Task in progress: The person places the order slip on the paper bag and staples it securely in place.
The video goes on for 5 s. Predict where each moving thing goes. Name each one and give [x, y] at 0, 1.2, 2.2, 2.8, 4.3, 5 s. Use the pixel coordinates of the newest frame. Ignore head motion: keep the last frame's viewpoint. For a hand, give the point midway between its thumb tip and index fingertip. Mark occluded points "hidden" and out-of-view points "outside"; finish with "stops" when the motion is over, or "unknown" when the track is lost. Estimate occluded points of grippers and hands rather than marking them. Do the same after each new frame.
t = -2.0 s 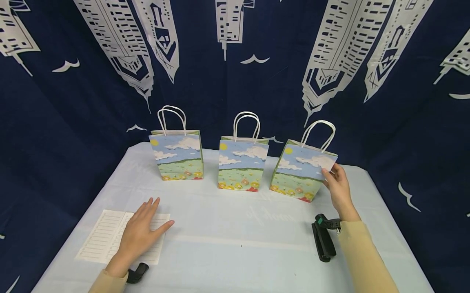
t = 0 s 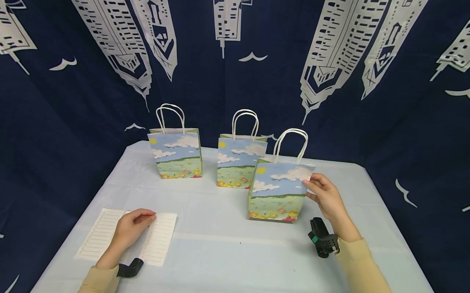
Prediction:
landscape-print paper bag: [280, 191] [255, 204] [232, 218] [231, 219] [233, 222] [233, 223]
white lined order slip: [159, 238] [200, 214] [229, 210] [227, 213] [233, 217] [232, 217]
left hand: [160, 215] [194, 200] [223, 196] [220, 187] [226, 196] [228, 202]
right hand: [310, 180] [286, 190] [262, 204] [261, 207] [254, 199] [254, 200]

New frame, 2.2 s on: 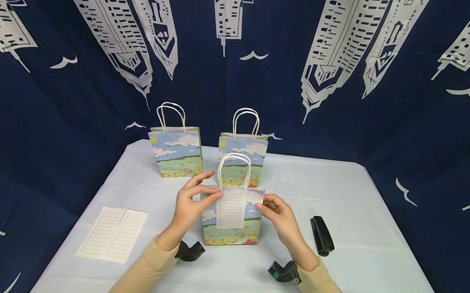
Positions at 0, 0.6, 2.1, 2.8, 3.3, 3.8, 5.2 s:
left hand: [224, 195] [221, 185] [227, 195] [229, 201] stops
right hand: [263, 202] [262, 206] [255, 197] [254, 199] [262, 199] [281, 200] [328, 211]

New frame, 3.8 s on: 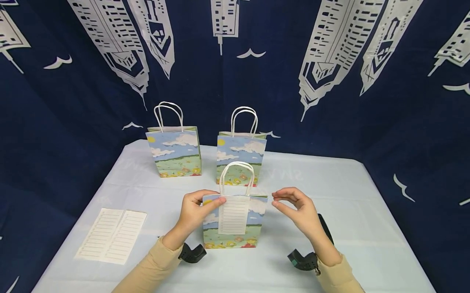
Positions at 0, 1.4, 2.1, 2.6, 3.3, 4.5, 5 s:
right hand: [280, 198] [326, 209] [326, 211] [325, 213] [323, 214] [327, 216] [322, 212]

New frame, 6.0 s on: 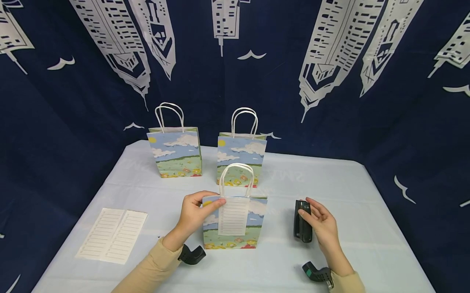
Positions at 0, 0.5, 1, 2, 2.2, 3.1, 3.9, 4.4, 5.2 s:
black stapler: [303, 221] [297, 215] [290, 212] [282, 203] [277, 201] [250, 195] [240, 189] stops
right hand: [307, 204] [302, 200] [295, 197] [287, 186] [282, 186] [255, 183] [245, 181] [240, 181] [239, 181]

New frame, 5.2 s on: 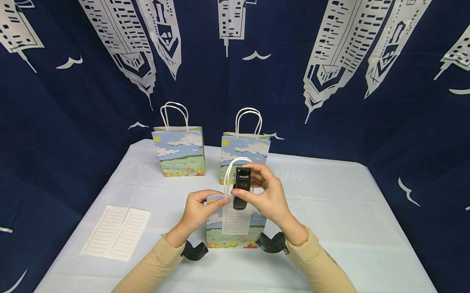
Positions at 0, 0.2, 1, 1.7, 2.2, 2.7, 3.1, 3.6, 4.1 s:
left hand: [232, 200] [232, 200] [241, 199] stops
right hand: [243, 180] [243, 180] [242, 179] [241, 180] [252, 177] [254, 182] [245, 199] stops

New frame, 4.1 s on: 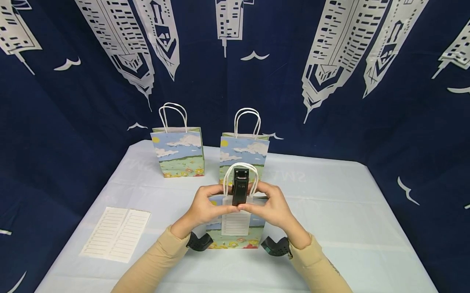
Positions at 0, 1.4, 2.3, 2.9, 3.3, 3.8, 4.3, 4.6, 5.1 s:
landscape-print paper bag: [236, 221] [236, 222] [236, 222] [237, 222] [236, 223] [236, 223] [236, 220] [247, 208] [277, 195]
white lined order slip: [236, 216] [236, 218] [235, 217] [236, 218] [236, 218] [235, 217] [236, 215] [248, 201] [277, 188]
black stapler: [240, 187] [242, 188] [242, 187] [244, 190] [247, 191] [255, 193] [268, 199] [282, 203] [306, 222]
left hand: [241, 202] [242, 203] [241, 200] [242, 201] [234, 199] [219, 204] [217, 202] [228, 192] [260, 175]
right hand: [245, 199] [246, 199] [258, 180] [256, 183] [259, 181] [269, 182] [283, 183] [296, 186] [320, 205]

